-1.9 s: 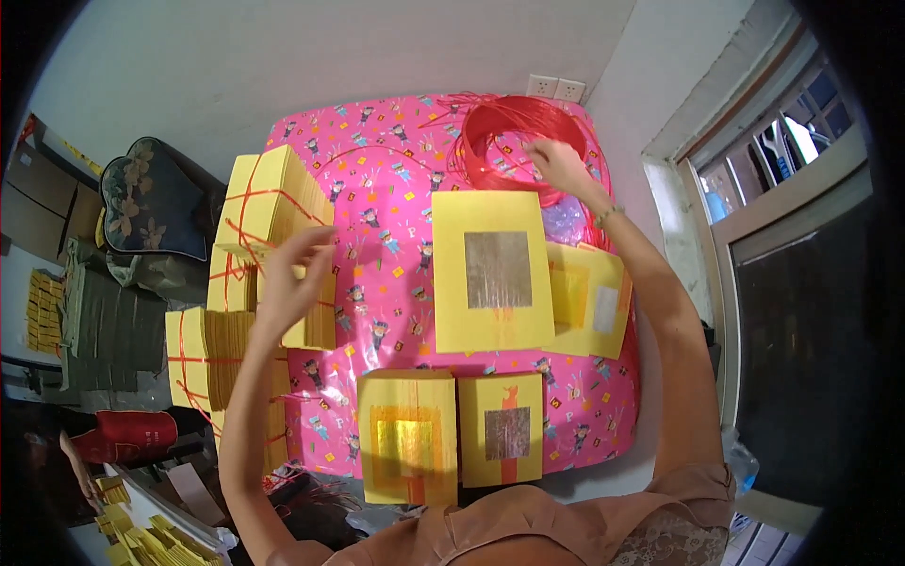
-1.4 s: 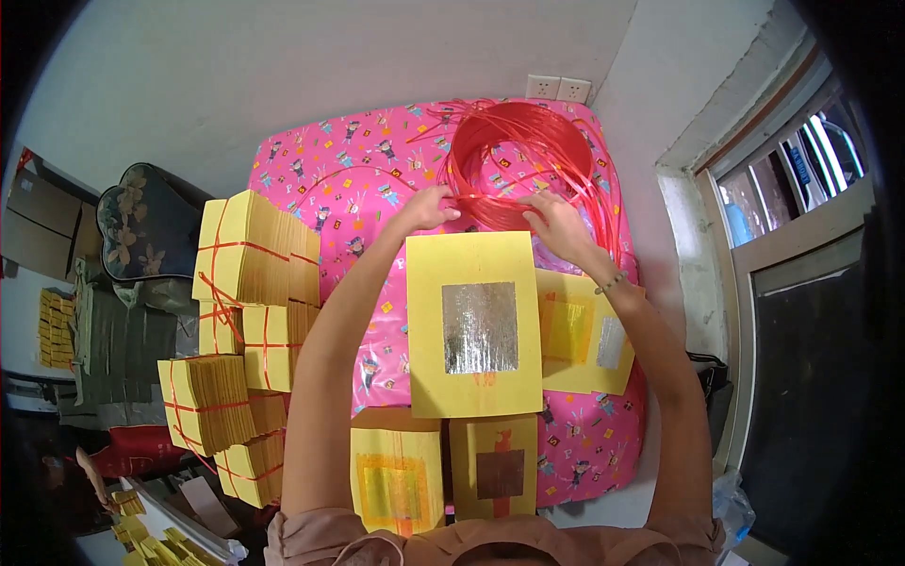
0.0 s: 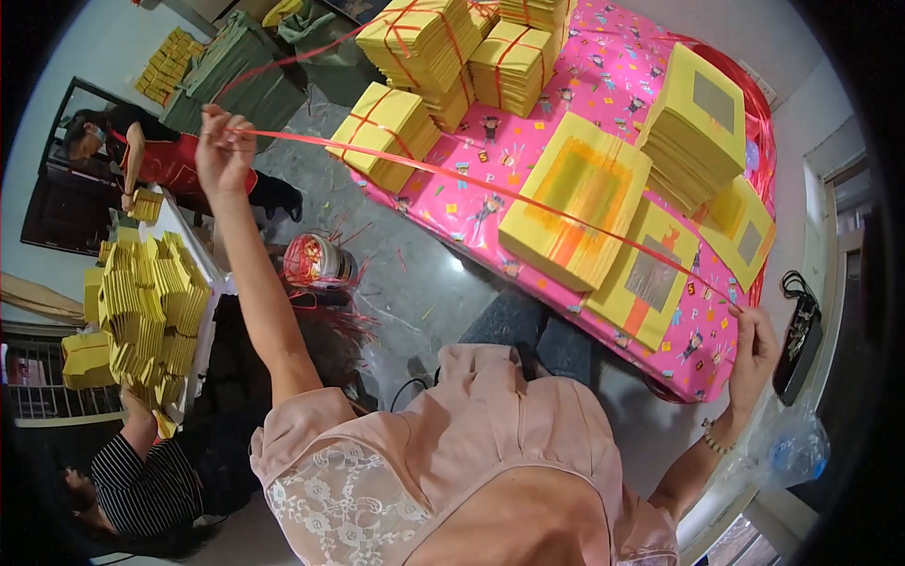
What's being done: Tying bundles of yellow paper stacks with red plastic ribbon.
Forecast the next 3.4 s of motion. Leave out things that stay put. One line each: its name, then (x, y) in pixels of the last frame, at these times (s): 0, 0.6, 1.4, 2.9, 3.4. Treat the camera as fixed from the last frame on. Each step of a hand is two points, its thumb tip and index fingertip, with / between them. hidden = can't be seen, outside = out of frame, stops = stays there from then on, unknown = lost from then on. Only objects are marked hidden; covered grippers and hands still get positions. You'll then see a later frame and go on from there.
red plastic ribbon strand: (474, 181) (528, 292) (492, 262) (359, 210) (411, 232)
left hand: (207, 114)/(206, 109) (317, 169)/(324, 158) (324, 159)/(331, 157) (277, 233)/(280, 226) (350, 177)/(351, 176)
right hand: (744, 318)/(735, 318) (677, 403)/(682, 391) (660, 369)/(664, 358) (396, 259)/(404, 240) (484, 257)/(486, 255)

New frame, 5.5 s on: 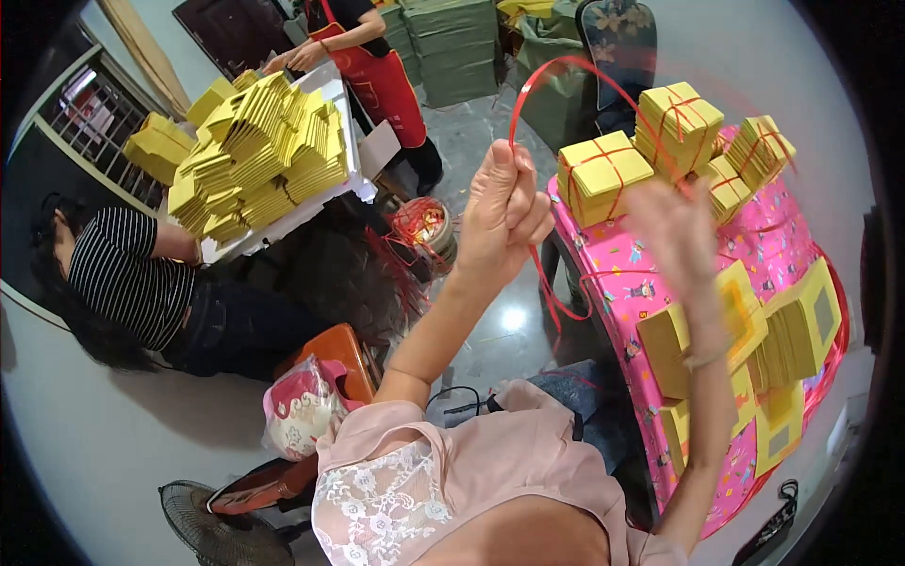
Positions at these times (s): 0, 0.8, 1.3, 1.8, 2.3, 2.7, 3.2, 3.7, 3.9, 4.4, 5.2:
red plastic ribbon strand: (520, 106) (588, 262) (602, 206) (703, 245) (711, 206) (720, 190) (741, 167) (745, 140) (729, 147) (669, 157) (583, 248)
left hand: (483, 154)/(519, 173) (478, 247)/(469, 234) (552, 198)/(544, 221) (652, 219)/(648, 204) (684, 202)/(675, 215) (707, 197)/(703, 209) (732, 180)/(732, 193) (741, 157)/(745, 168) (725, 157)/(731, 165) (641, 74)/(660, 82) (575, 226)/(581, 223)
right hand: (690, 182)/(642, 183) (614, 269)/(623, 279) (672, 228)/(673, 233) (680, 231)/(683, 235) (712, 215)/(711, 213) (729, 210)/(731, 217) (758, 159)/(754, 163) (766, 137)/(754, 133) (749, 138)/(738, 135) (671, 181)/(656, 183) (595, 250)/(599, 255)

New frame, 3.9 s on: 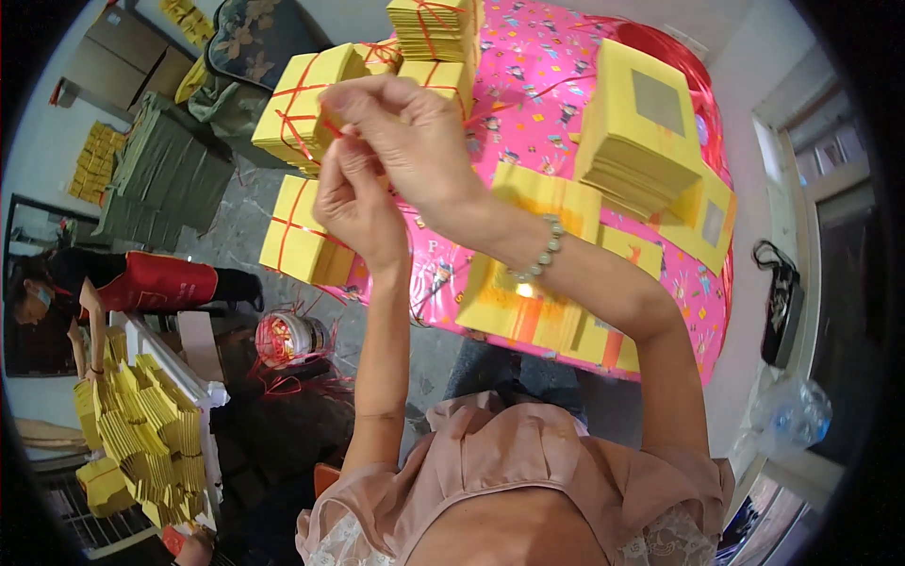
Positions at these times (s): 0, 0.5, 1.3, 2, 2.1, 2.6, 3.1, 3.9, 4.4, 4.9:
red plastic ribbon strand: (339, 132) (264, 310) (338, 366) (343, 368) (348, 377) (346, 363) (337, 346) (387, 312) (410, 302) (389, 237)
left hand: (352, 140)/(374, 129) (153, 315)/(164, 300) (311, 363)/(318, 340) (307, 369)/(289, 342) (341, 371)/(316, 326) (288, 361)/(283, 326) (310, 370)/(320, 377) (393, 319)/(401, 305) (411, 307)/(426, 309) (398, 257)/(421, 252)
right hand: (339, 100)/(332, 107) (294, 318)/(301, 305) (343, 366)/(356, 351) (344, 351)/(360, 333) (340, 354)/(354, 337) (343, 354)/(355, 340) (368, 329)/(392, 319) (395, 314)/(411, 299) (416, 305)/(431, 290) (399, 230)/(390, 224)

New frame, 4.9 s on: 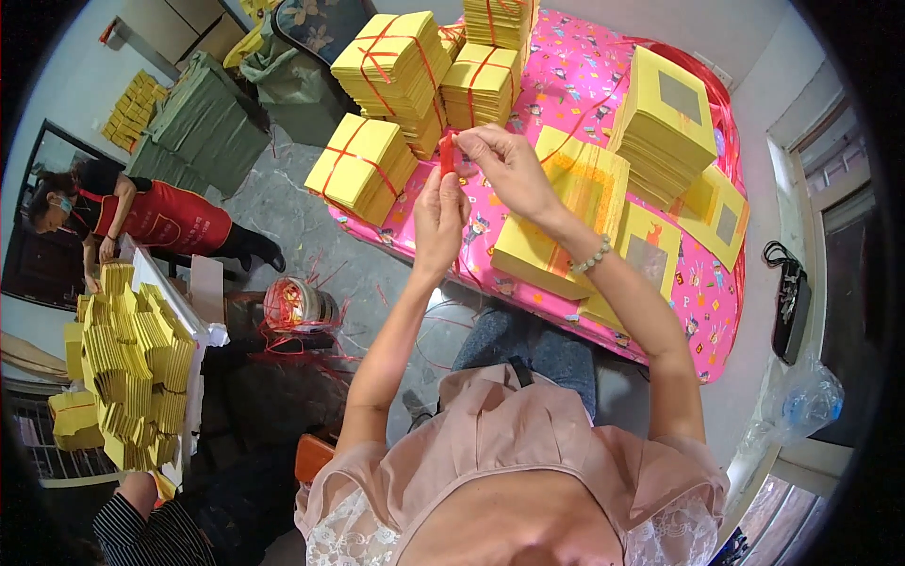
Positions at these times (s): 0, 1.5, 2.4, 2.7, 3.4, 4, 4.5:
red plastic ribbon strand: (447, 156) (382, 284) (359, 268) (388, 263) (442, 240) (434, 186) (397, 220)
left hand: (451, 175)/(471, 178) (364, 282)/(380, 294) (338, 298)/(338, 295) (356, 323)/(345, 297) (415, 272)/(416, 265) (442, 194)/(460, 198) (353, 187)/(374, 194)
right hand: (460, 144)/(449, 146) (380, 275)/(400, 275) (403, 244)/(430, 253) (416, 234)/(439, 238) (477, 215)/(492, 215) (460, 168)/(464, 173) (416, 198)/(393, 196)

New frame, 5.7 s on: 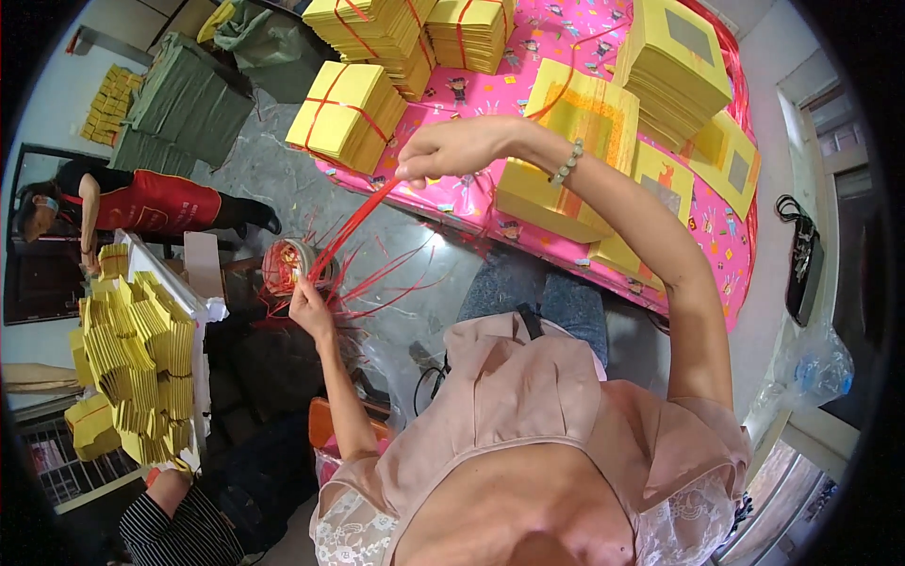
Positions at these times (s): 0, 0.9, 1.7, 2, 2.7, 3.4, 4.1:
red plastic ribbon strand: (353, 224) (370, 212) (392, 214) (433, 187) (403, 146) (359, 186) (385, 238)
left hand: (306, 273)/(318, 283) (353, 243)/(335, 219) (368, 242)/(358, 216) (435, 197)/(432, 163) (411, 156)/(430, 163) (301, 154)/(320, 164) (323, 242)/(317, 231)
right hand: (398, 185)/(426, 191) (394, 191)/(418, 196) (427, 185)/(449, 184) (433, 184)/(449, 181) (440, 132)/(443, 130) (383, 192)/(373, 181) (392, 220)/(410, 218)

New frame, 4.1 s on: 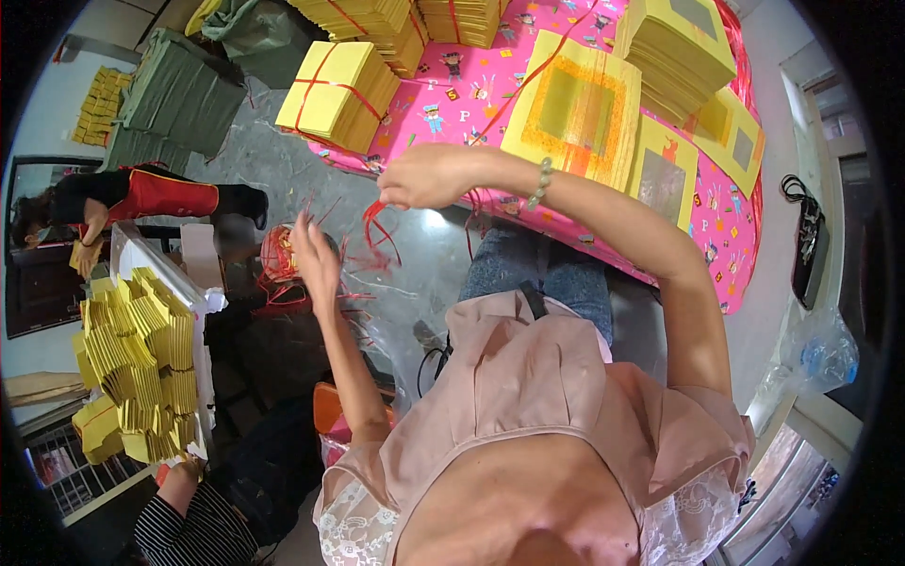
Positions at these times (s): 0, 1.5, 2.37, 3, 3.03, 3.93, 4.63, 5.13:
red plastic ribbon strand: (375, 222) (342, 196) (410, 143) (406, 80) (403, 81) (279, 121) (258, 276) (321, 275)
left hand: (313, 231)/(307, 219) (319, 240)/(314, 228) (427, 156)/(418, 129) (403, 97)/(421, 96) (401, 97)/(420, 96) (309, 118)/(321, 111) (183, 271)/(185, 269) (260, 311)/(263, 305)
right hand: (381, 203)/(401, 201) (377, 170)/(400, 174) (421, 150)/(432, 141) (419, 61)/(417, 61) (421, 55)/(418, 57) (348, 121)/(343, 98) (305, 309)/(295, 260) (365, 223)/(390, 218)

